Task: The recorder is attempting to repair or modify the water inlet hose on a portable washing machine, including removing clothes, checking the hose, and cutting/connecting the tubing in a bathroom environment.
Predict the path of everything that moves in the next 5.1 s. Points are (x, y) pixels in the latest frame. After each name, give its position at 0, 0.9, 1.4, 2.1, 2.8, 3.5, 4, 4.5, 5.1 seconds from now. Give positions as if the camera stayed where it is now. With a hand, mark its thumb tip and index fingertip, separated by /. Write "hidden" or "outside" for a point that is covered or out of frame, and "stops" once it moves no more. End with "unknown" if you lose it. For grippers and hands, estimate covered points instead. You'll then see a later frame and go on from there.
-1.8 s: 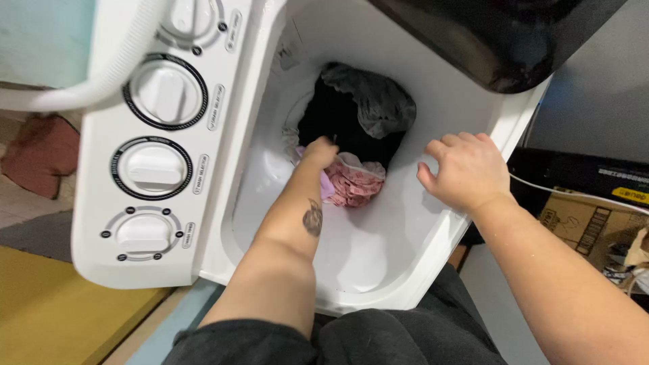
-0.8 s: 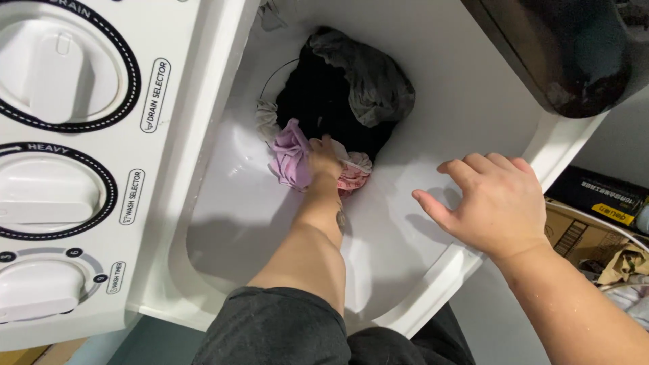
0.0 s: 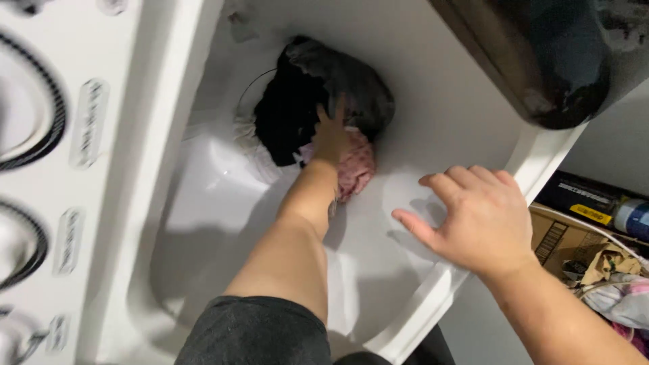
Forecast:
pink patterned garment: (354, 165) (355, 303) outside outside outside outside outside outside hidden
light gray garment: (352, 81) (370, 167) (366, 186) outside (389, 106) (573, 79) (551, 192) (610, 287) (548, 226)
dark teal garment: hidden (410, 168) (401, 246) (470, 93) (291, 205) (166, 265) (273, 257) (426, 257) (467, 260)
lilac garment: (306, 153) (286, 161) (266, 228) (280, 204) stops
left hand: (354, 134)/(338, 97) (345, 219)/(351, 193) (313, 297)/(269, 247) (253, 293)/(245, 261) (270, 254)/(231, 221) (104, 289)/(78, 269) (206, 263)/(131, 230) (409, 257)/(434, 206) (422, 295)/(452, 273)
right hand: (399, 214)/(429, 188) (405, 213)/(422, 159) (381, 187)/(385, 158) (518, 126)/(510, 54) (375, 198)/(357, 184) (602, 132)/(564, 74) (604, 260)/(638, 234) outside/(635, 242) (548, 268)/(557, 220)

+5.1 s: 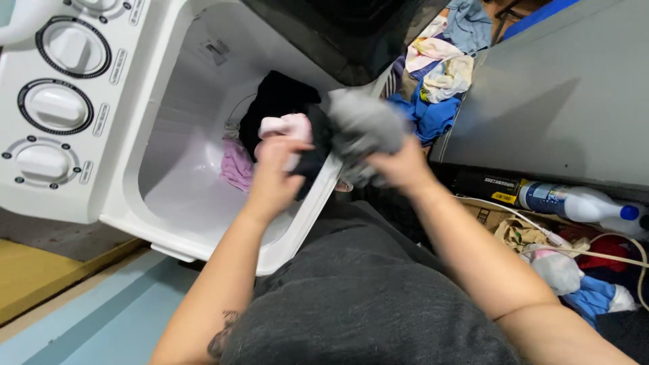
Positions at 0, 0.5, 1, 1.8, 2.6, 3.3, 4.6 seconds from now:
pink patterned garment: (285, 132) (158, 165) (176, 158) (204, 149) (311, 155) (336, 179) hidden
light gray garment: (365, 132) (490, 66) hidden hidden hidden hidden hidden
dark teal garment: (312, 147) (221, 164) (235, 145) (463, 176) hidden hidden hidden
left hand: (294, 176)/(301, 151) (183, 179)/(164, 160) (210, 157)/(187, 139) (169, 134)/(158, 129) (240, 162)/(287, 133) (317, 191)/(326, 165) (266, 141)/(258, 137)
right hand: (371, 158)/(373, 130) (508, 43)/(491, 40) (409, 122)/(391, 110) (551, 157)/(525, 137) (306, 201)/(324, 156) (333, 207)/(350, 171) (383, 92)/(419, 52)

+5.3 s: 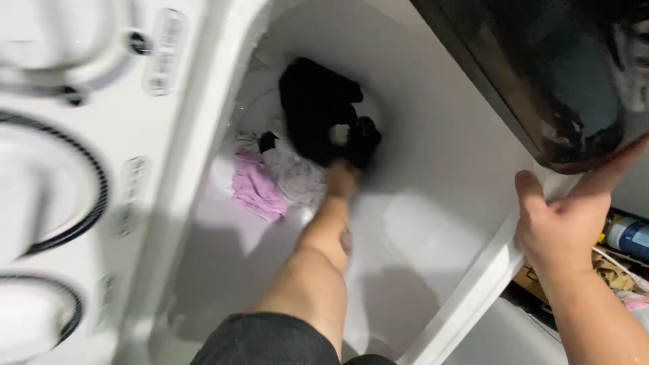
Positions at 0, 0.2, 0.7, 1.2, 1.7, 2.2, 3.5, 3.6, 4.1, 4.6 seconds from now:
large black garment: (317, 106) (356, 131) (568, 236) (308, 227) (391, 222) (408, 278) hidden hidden hidden hidden
small black garment: (365, 140) (365, 140) (365, 140) (365, 140) (365, 140) (365, 140) (365, 140) (365, 140) (447, 187) (549, 277)
left hand: (353, 168)/(346, 167) (397, 189)/(385, 171) (471, 282)/(584, 161) (204, 223)/(203, 172) (334, 236)/(340, 196) (389, 288)/(367, 231) (373, 209)/(360, 190) (381, 200)/(359, 183) (465, 199)/(454, 186) (558, 248)/(562, 260)
right hand: (523, 183)/(639, 156) (532, 196)/outside (493, 214)/(512, 159) (425, 222)/(406, 193) outside/(478, 287) (477, 287)/(441, 253) (536, 231)/(606, 217) (536, 228)/(600, 212) (535, 247)/(611, 234) (490, 226)/(534, 204)

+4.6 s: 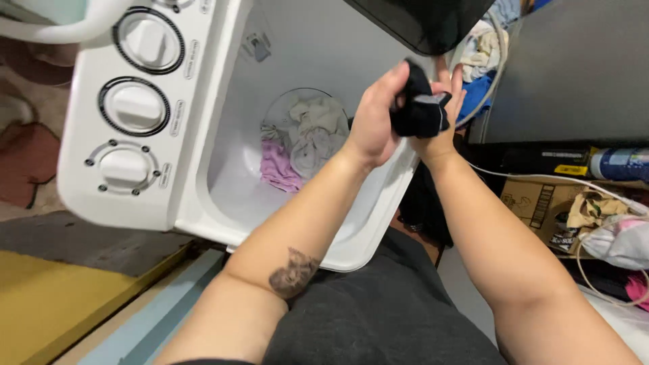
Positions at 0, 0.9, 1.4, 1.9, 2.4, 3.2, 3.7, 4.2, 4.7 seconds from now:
white garment: (314, 152) (314, 152) (314, 152) (314, 152) (321, 141) (298, 145) stops
left hand: (398, 70)/(418, 84) (264, 236)/(260, 236) (319, 148)/(316, 143) (347, 174)/(336, 164) (319, 146)/(319, 150) (292, 158)/(297, 162) (287, 158)/(288, 159) (293, 155)/(272, 144) (321, 119)/(320, 117)
right hand: (399, 105)/(420, 69) (518, 207)/(526, 199) (424, 111)/(459, 77) (422, 118)/(462, 75) (424, 118)/(463, 74) (414, 131)/(463, 98) (421, 145)/(460, 99) (445, 143)/(472, 93) (439, 142)/(460, 100)

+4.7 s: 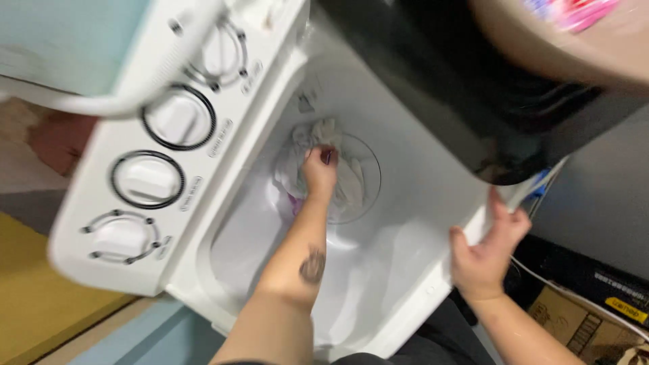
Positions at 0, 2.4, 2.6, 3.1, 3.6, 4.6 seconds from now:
gray corrugated inlet hose: hidden (479, 231) (558, 237) outside outside outside
right hand: (452, 229)/(492, 190) (476, 227)/(465, 226) (580, 260)/(545, 267) outside outside outside

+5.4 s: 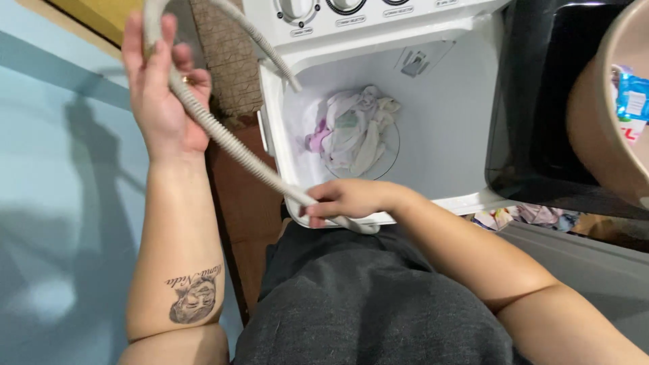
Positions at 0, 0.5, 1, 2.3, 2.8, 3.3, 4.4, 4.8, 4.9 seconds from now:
gray corrugated inlet hose: (213, 130) (283, 84) (422, 52) (421, 75) (301, 97) (338, 109) (377, 166) (350, 154) (338, 149)
left hand: (147, 50)/(131, 25) (286, 213)/(277, 201) (237, 153)/(238, 159) (270, 118)/(273, 97) (324, 123)/(341, 110) (355, 145)/(366, 127) (331, 176)/(328, 155) (259, 166)/(254, 157) (254, 146)/(251, 137)
right hand: (313, 223)/(303, 216) (275, 98)/(265, 107) outside/(565, 4) (474, 131)/(459, 148) (366, 173)/(370, 139) (375, 127)/(382, 113) (424, 214)/(425, 207) (437, 205)/(441, 206) (441, 204)/(446, 213)

